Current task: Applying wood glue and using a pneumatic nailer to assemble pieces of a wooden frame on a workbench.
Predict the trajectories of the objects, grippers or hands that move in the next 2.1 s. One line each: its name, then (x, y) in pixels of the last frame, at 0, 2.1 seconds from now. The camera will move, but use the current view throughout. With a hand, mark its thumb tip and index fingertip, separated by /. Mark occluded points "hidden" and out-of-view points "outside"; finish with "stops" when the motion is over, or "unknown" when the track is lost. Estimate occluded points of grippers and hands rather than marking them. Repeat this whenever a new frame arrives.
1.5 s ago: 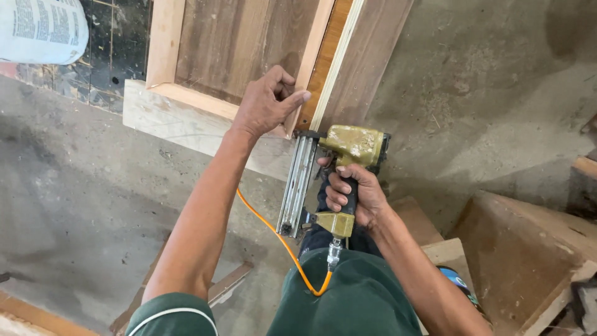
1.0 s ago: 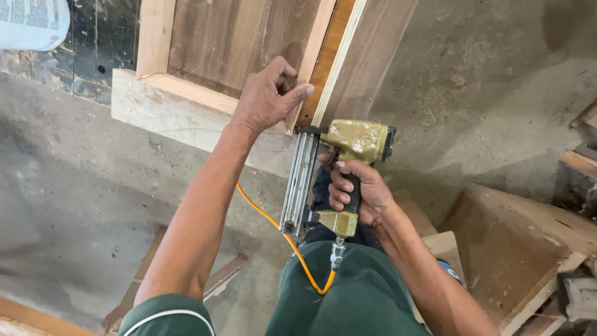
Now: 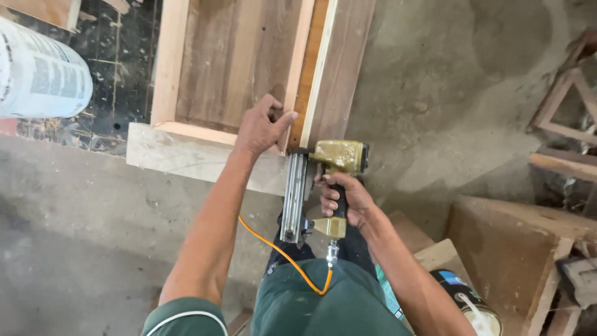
gold pneumatic nail gun: (330, 181) (303, 221)
orange air hose: (285, 255) (154, 271)
left hand: (295, 114)/(278, 111) (144, 241)/(142, 247)
right hand: (330, 175)/(319, 177) (303, 234)/(292, 212)

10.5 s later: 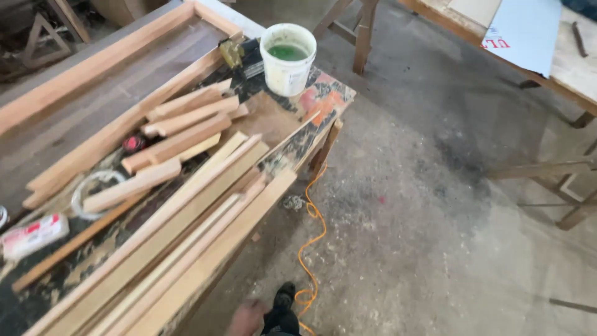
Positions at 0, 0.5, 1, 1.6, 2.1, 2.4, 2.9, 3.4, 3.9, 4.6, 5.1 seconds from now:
gold pneumatic nail gun: (237, 56) (237, 56) (237, 56) (237, 62) (257, 40) (271, 12) (263, 25) (261, 26) (261, 26) (270, 27) (267, 33)
orange air hose: (312, 241) (312, 241) (312, 241) (312, 241) (291, 22) (303, 16) (294, 21) (291, 21) (291, 22) outside outside
left hand: (264, 304)/(262, 306) (358, 129)/(360, 128) (360, 70)/(359, 72) (346, 85)/(339, 88) (323, 56)/(316, 58) (231, 12)/(215, 8) (231, 59)/(221, 53) (231, 60)/(221, 54) (230, 60)/(220, 55) (236, 44)/(215, 41) (222, 20)/(209, 29)

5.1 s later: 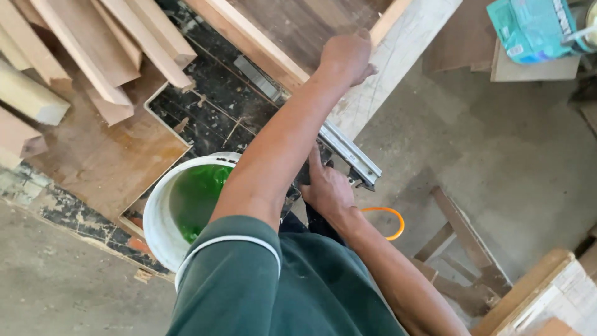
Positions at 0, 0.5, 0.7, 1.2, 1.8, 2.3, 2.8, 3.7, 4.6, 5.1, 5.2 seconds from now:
gold pneumatic nail gun: (338, 161) (338, 162) (337, 162) (335, 162) (580, 65) outside outside outside outside (454, 9) (453, 6)
orange air hose: (396, 215) (397, 218) (397, 215) (389, 218) (459, 178) (489, 114) (489, 83) (484, 80) (413, 81) outside outside
left hand: (376, 70)/(359, 43) (357, 56)/(359, 32) (354, 59)/(358, 33) (354, 58)/(355, 37) (378, 46)/(371, 0) outside outside outside outside outside outside
right hand: (303, 188)/(316, 139) (301, 185)/(317, 140) (300, 183)/(318, 141) (303, 187)/(318, 144) (569, 87)/(548, 69) outside outside outside outside (482, 21)/(441, 13) (480, 19)/(438, 9)

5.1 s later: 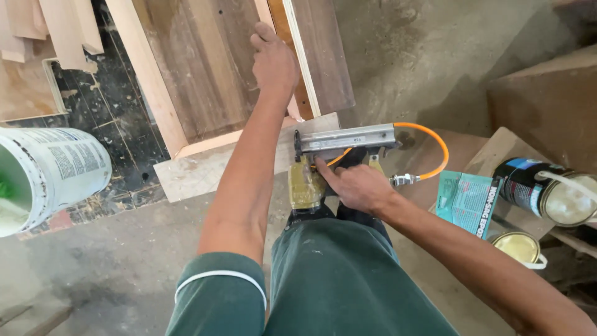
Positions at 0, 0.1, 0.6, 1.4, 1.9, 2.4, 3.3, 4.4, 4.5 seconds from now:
gold pneumatic nail gun: (331, 163) (332, 160) (330, 157) (393, 133) outside outside outside outside outside
orange air hose: (437, 138) (435, 135) (434, 121) (346, 196) (444, 135) outside outside outside outside
short mitered wood piece: (65, 30) (65, 30) (65, 30) (65, 30) (65, 30) (65, 30) (65, 30) (115, 39) (113, 31)
left hand: (283, 48)/(258, 27) (284, 51)/(257, 28) (286, 58)/(258, 31) (268, 91)/(245, 81) unknown
right hand: (345, 189)/(320, 159) (345, 186)/(320, 154) (350, 183)/(321, 151) (391, 175)/(371, 140) outside outside outside outside outside

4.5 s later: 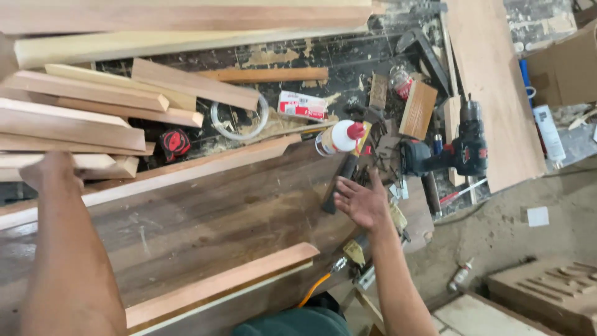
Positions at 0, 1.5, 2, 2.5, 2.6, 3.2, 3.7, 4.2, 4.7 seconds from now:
short mitered wood piece: (58, 164) (348, 213) (307, 234) (357, 245) (374, 253) outside outside outside (444, 334)
wood glue bottle with red cap: (338, 138) hidden hidden hidden (576, 279) outside outside outside outside
left hand: (65, 151)/(42, 163) (362, 245)/(322, 210) (328, 250)/(300, 232) (353, 272)/(332, 246) (369, 281)/(350, 254) outside outside outside outside/(410, 333)

